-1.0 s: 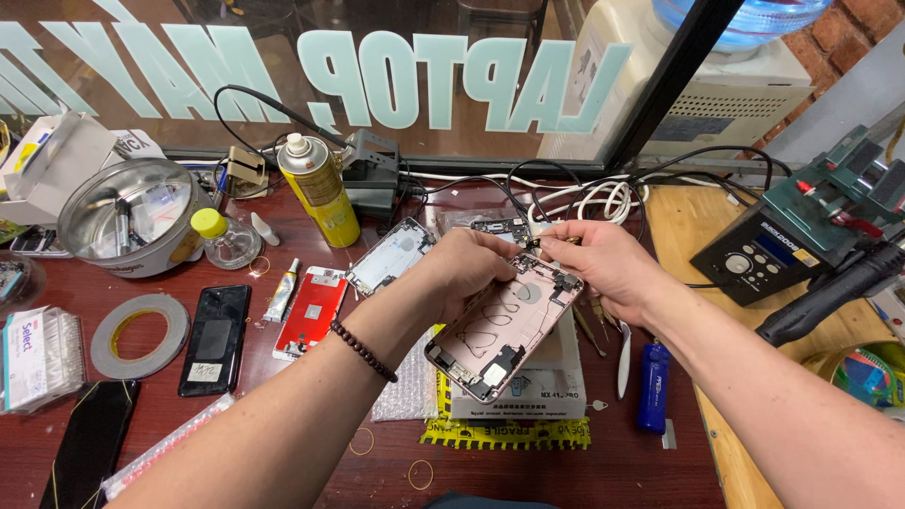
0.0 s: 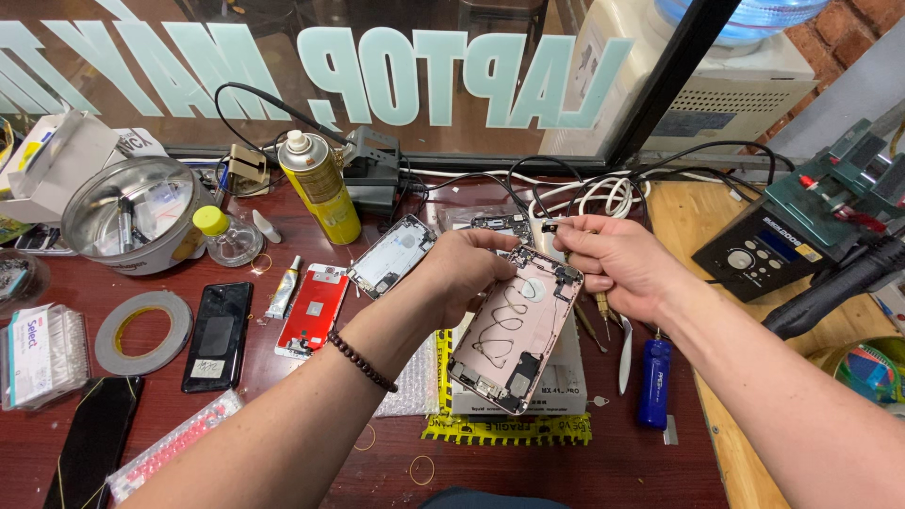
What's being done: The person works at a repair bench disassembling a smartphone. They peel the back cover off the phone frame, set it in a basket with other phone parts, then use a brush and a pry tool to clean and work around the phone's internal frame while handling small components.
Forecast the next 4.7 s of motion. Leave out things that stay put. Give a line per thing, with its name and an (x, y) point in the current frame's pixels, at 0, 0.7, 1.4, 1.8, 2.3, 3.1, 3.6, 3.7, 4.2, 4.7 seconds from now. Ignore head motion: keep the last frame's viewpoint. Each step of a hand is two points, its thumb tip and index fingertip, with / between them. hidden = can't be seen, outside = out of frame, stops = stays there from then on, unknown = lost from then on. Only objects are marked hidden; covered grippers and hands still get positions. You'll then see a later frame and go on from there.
pink phone back housing: (515, 329) (522, 329) (522, 326) (517, 329) (499, 338) (412, 334) (333, 344) (304, 344) (212, 327) (251, 313)
small black phone component: (549, 228) (558, 218) (559, 215) (555, 217) (550, 218) (523, 217) (486, 192) (475, 194) (406, 204) (415, 192)
gold precision screwdriver: (601, 301) (608, 296) (610, 294) (607, 295) (599, 296) (568, 295) (536, 267) (526, 266) (456, 271) (457, 266)
left hand: (515, 270)/(520, 249) (520, 271)/(526, 250) (521, 267)/(526, 247) (518, 270)/(523, 249) (500, 278)/(506, 256) (415, 275)/(422, 252) (317, 303)/(320, 291) (286, 308)/(286, 298) (187, 310)/(187, 286) (240, 284)/(241, 274)
right hand: (566, 231)/(560, 234) (578, 218)/(578, 228) (579, 216)/(577, 228) (575, 219)/(570, 226) (567, 220)/(565, 225) (540, 220)/(536, 222) (504, 192)/(504, 197) (491, 194)/(489, 198) (423, 205)/(423, 208) (429, 192)/(431, 197)

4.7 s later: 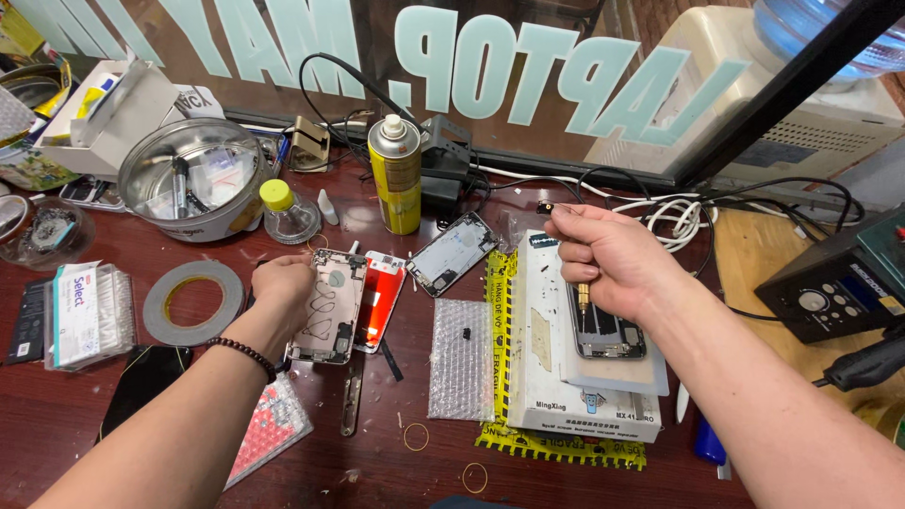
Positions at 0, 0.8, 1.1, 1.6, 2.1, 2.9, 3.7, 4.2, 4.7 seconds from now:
pink phone back housing: (330, 307) (442, 289) (584, 195) (662, 209) (407, 369) (517, 430) stops
small black phone component: (544, 208) (626, 207) (741, 199) (717, 204) (649, 216) (665, 220) (657, 215) (656, 217) (659, 224)
gold precision screwdriver: (583, 293) (660, 300) (758, 301) (736, 305) (684, 311) (714, 316) (712, 313) (710, 318) (714, 327)
left hand: (313, 272)/(313, 261) (403, 250)/(412, 247) (485, 165)/(498, 161) (529, 154)/(539, 153) (379, 327)/(380, 320) (594, 241)/(582, 222) (648, 221)/(624, 178) (652, 220)/(624, 179) (658, 229)/(621, 175)
right hand: (562, 210)/(561, 215) (647, 211)/(644, 217) (758, 206)/(754, 212) (737, 215)/(731, 219) (671, 220)/(666, 228) (691, 219)/(687, 227) (686, 219)/(678, 225) (682, 223)/(675, 226) (682, 231)/(670, 234)

